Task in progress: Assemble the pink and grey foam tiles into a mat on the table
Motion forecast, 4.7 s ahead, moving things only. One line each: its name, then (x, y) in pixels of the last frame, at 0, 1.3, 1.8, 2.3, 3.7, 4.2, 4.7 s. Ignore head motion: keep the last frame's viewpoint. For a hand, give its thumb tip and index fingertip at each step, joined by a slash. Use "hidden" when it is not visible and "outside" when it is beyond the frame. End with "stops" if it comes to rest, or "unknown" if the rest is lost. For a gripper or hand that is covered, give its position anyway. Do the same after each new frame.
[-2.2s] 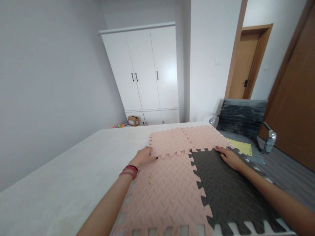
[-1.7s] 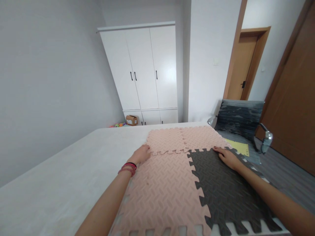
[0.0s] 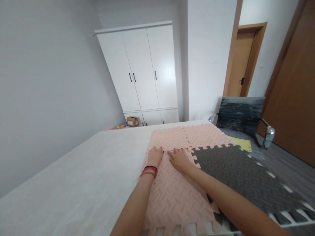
left hand: (163, 154)/(160, 150) (165, 154)/(161, 150) (163, 153)/(160, 149) (168, 151)/(161, 149) (170, 148)/(158, 145) stops
right hand: (171, 157)/(169, 152) (180, 158)/(182, 150) (185, 151)/(185, 146) (183, 149)/(185, 141) (181, 137)/(182, 133) (178, 134)/(181, 130) (177, 134)/(182, 131)

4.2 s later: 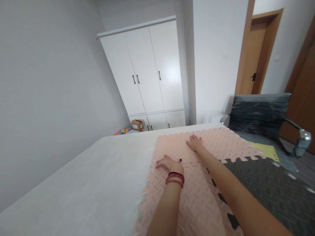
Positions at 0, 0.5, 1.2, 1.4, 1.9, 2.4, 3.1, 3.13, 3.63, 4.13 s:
left hand: (179, 159)/(164, 155) (180, 158)/(164, 154) (180, 158)/(163, 155) (180, 159)/(164, 157) (196, 176)/(193, 169) (199, 180)/(194, 173) (198, 183)/(195, 172) (198, 183)/(195, 172) (224, 228)/(213, 195) outside/(248, 235)
right hand: (188, 141)/(191, 136) (187, 141)/(192, 137) (193, 151)/(190, 145) (198, 173)/(191, 164) (198, 177)/(193, 166) (200, 176)/(200, 165) (207, 178)/(208, 163) (207, 178)/(208, 163) (228, 171)/(226, 158) (249, 168)/(246, 158)

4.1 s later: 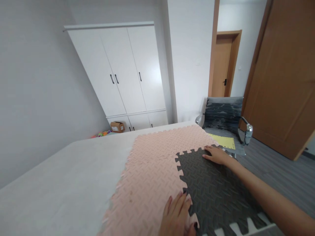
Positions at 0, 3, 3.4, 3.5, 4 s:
dark grey foam tile: (214, 181) hidden (219, 169) (218, 165) (199, 154)
pink foam tile: (188, 138) (188, 138) (189, 134) (188, 133) (177, 126)
left hand: (187, 223)/(191, 200) (190, 231)/(192, 208) (190, 231)/(192, 209) (189, 230)/(192, 207) (190, 226)/(188, 202)

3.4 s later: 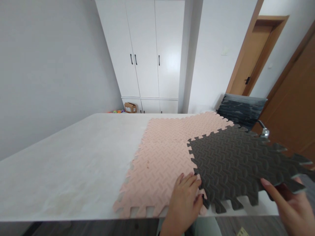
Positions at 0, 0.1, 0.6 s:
dark grey foam tile: (231, 159) (232, 156) (218, 142)
pink foam tile: (204, 125) (204, 123) (195, 114)
left hand: (203, 197)/(206, 183) (202, 196)/(205, 182) (203, 194)/(202, 177)
right hand: (263, 180)/(268, 172) (261, 178)/(268, 169) (230, 170)/(243, 146)

